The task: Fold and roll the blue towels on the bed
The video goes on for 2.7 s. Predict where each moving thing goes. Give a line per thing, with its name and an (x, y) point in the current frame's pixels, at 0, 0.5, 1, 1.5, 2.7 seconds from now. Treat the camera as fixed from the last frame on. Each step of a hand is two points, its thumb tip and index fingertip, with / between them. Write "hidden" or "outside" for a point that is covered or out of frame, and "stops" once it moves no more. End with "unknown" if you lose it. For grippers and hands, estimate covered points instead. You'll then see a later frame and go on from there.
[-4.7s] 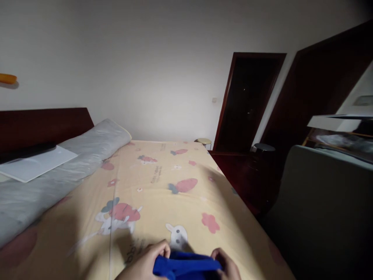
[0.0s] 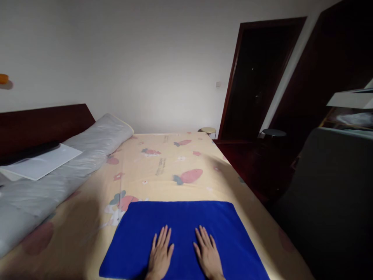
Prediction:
left hand: (168, 243)/(169, 228) (133, 244)/(132, 230) (178, 244)/(181, 230) (176, 233)/(180, 219) (174, 213)/(176, 203)
right hand: (196, 243)/(197, 229) (227, 246)/(230, 232) (183, 242)/(180, 227) (184, 230)/(183, 218) (188, 215)/(187, 205)

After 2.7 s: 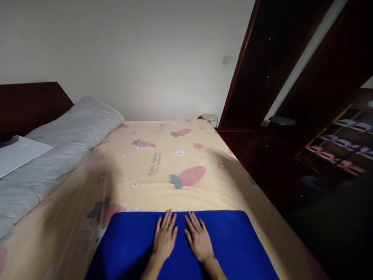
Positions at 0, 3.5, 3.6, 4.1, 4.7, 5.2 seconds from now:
blue towel with white tag: (181, 246) (185, 249) (187, 254) (175, 247) (172, 199) (178, 234)
left hand: (171, 227)/(173, 213) (134, 217)/(137, 213) (122, 233)/(128, 220) (110, 256)/(113, 241) (99, 244)/(104, 240) outside
right hand: (188, 230)/(187, 215) outside/(252, 269) outside/(261, 259) (249, 244)/(241, 237) (250, 252)/(248, 246) outside

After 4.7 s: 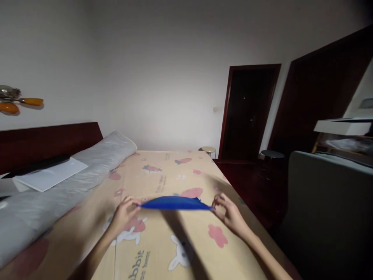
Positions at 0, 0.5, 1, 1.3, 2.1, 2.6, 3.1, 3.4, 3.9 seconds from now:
blue towel with white tag: (175, 204) (180, 252) (180, 255) stops
left hand: (139, 205)/(140, 206) outside (170, 266)/(178, 248) (174, 271)/(176, 253) (155, 268)/(157, 250) (155, 269)/(158, 251) (155, 269)/(158, 251) (165, 250)/(169, 235) (166, 221)/(167, 212)
right hand: (212, 205)/(213, 207) outside (185, 269)/(179, 252) (177, 275)/(177, 256) (198, 271)/(201, 253) (160, 267)/(161, 247) (195, 244)/(196, 233) (188, 249)/(187, 234) (186, 226)/(185, 215)

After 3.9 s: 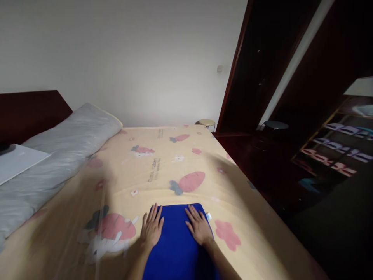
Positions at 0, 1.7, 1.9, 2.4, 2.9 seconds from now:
left hand: (162, 218)/(162, 206) outside outside outside outside
right hand: (187, 222)/(185, 209) outside outside outside outside

